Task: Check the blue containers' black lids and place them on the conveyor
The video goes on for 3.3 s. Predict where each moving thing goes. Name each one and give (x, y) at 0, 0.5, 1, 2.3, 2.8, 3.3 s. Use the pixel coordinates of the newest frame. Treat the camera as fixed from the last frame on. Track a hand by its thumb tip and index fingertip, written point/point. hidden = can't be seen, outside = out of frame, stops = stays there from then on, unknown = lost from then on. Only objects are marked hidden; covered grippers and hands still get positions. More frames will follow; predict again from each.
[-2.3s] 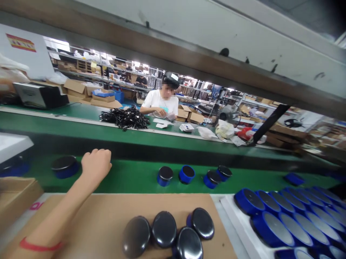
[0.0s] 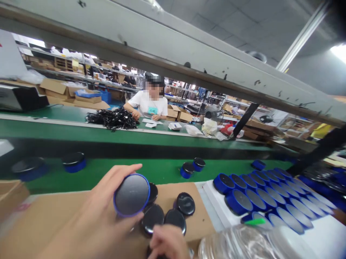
blue container with black lid: (131, 195) (127, 229) (140, 223) (143, 212) stops
left hand: (139, 206)/(140, 170) outside/(131, 172) outside/(147, 195) (145, 233)/(155, 196) (143, 231)/(144, 196) (148, 223)/(151, 200)

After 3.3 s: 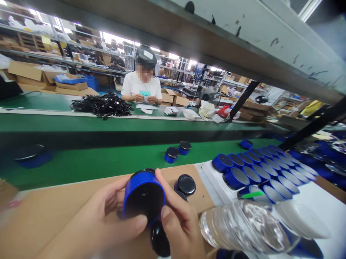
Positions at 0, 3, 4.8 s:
blue container with black lid: (144, 198) (110, 150) (110, 150)
blue container with black lid: (185, 147) (153, 141) outside
left hand: (150, 211)/(151, 186) (156, 145)/(152, 136) outside
right hand: (158, 205)/(154, 173) (110, 233)/(108, 227) outside/(104, 222)

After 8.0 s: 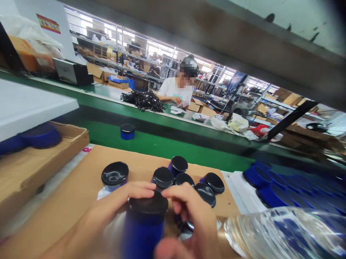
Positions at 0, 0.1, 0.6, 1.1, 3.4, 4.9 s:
blue container with black lid: (145, 223) (145, 224) (145, 226) (135, 225) (151, 217) (158, 228)
left hand: (140, 234)/(149, 198) (140, 230)/(152, 198) (140, 228)/(152, 194) (153, 218)/(156, 172) (138, 221)/(147, 185) (152, 216)/(157, 179)
right hand: (165, 224)/(165, 207) (147, 225)/(154, 206) (151, 217)/(153, 176) (180, 179)/(175, 165) unknown

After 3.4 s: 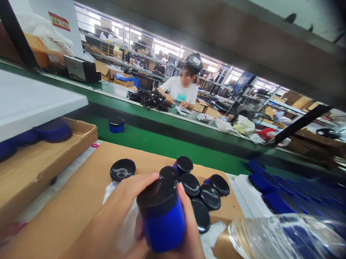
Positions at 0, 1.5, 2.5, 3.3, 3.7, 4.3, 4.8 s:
blue container with black lid: (161, 214) (167, 226) (162, 201) (160, 199) (160, 198) stops
left hand: (147, 217)/(158, 183) (161, 213)/(166, 177) unknown

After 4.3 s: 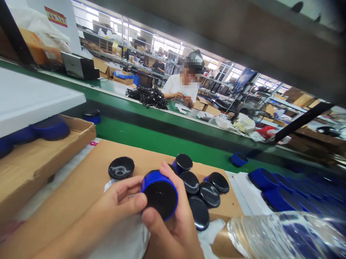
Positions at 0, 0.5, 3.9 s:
right hand: (138, 221)/(160, 168) (166, 195)/(163, 165) outside

